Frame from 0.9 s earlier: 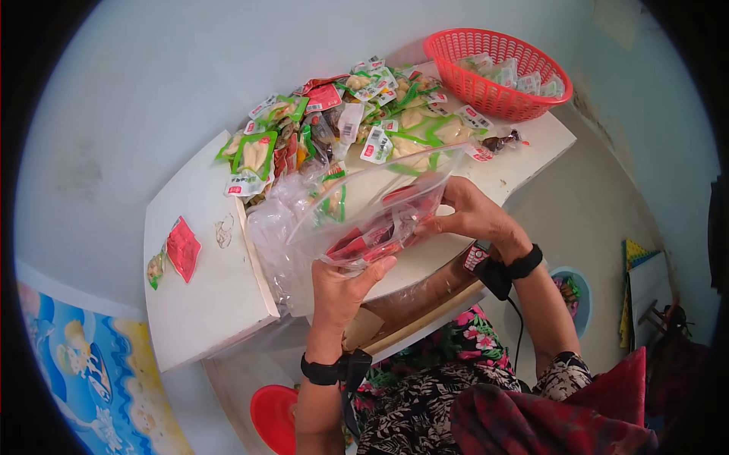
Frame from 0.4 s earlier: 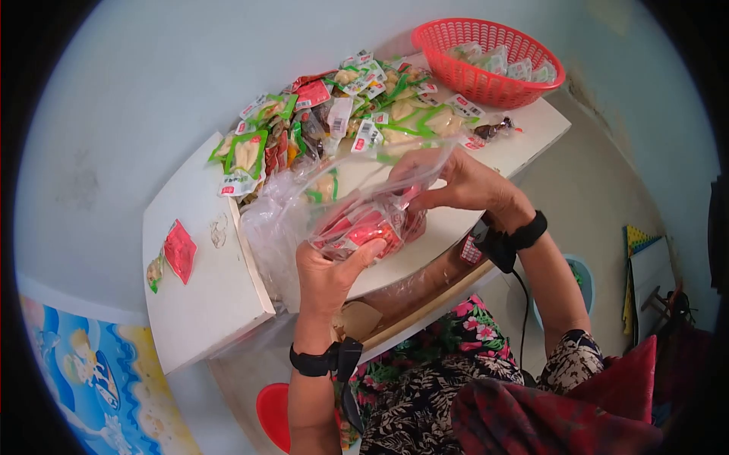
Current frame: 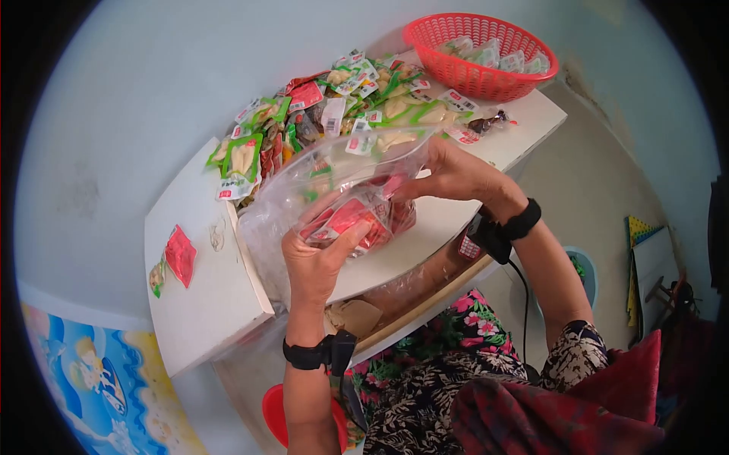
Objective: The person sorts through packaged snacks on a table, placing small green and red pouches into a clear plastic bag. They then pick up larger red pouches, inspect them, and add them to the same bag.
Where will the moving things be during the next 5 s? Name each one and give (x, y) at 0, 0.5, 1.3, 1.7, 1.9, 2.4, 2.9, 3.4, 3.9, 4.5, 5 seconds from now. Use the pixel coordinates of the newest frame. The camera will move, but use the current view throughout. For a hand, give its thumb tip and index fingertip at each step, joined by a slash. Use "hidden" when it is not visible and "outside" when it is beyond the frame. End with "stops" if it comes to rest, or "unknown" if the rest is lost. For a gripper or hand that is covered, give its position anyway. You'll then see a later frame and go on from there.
clear zip bag of red snack pouches: (355, 201) (345, 199) (344, 172) (350, 180) (351, 181) (350, 196) (339, 195) (344, 208) (329, 198) (365, 213) (366, 204)
left hand: (364, 223)/(345, 192) (338, 211)/(325, 189) (376, 217)/(322, 180) (377, 228)/(300, 182) (376, 245)/(318, 183) (368, 267)/(363, 223) (356, 270)/(341, 207) (351, 276)/(347, 219) (344, 270)/(339, 222) (357, 243)/(352, 219) (376, 236)/(353, 201)
right hand: (397, 205)/(378, 181) (389, 218)/(374, 171) (388, 218)/(397, 174) (399, 216)/(389, 164) (403, 216)/(387, 169) (414, 224)/(371, 194) (390, 213)/(355, 188) (397, 221)/(360, 198) (388, 208)/(361, 206) (414, 223)/(397, 198) (409, 220)/(397, 174)

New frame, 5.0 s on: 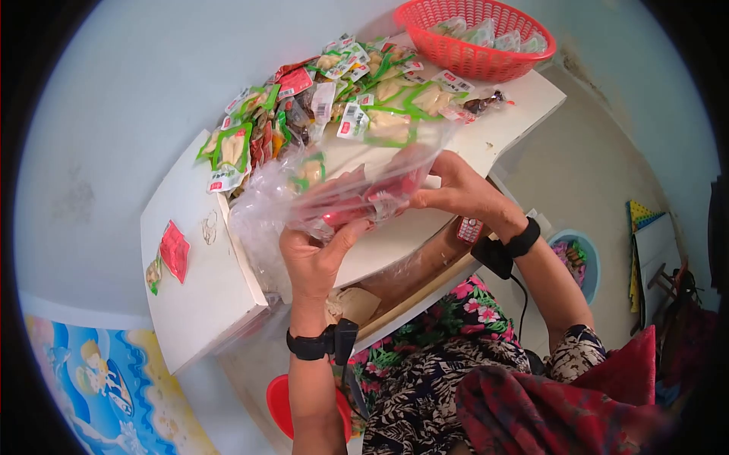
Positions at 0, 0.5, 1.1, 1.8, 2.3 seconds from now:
clear zip bag of red snack pouches: (355, 190) (356, 184) (351, 185) (329, 180) (323, 177)
left hand: (366, 223)/(342, 187) (355, 209)/(325, 173) (309, 164)/(317, 152) (253, 134)/(278, 122) (255, 141)/(271, 133)
right hand: (401, 205)/(388, 158) (393, 184)/(379, 139) (379, 165)/(375, 135) (385, 87)/(384, 97) (387, 78)/(384, 85)

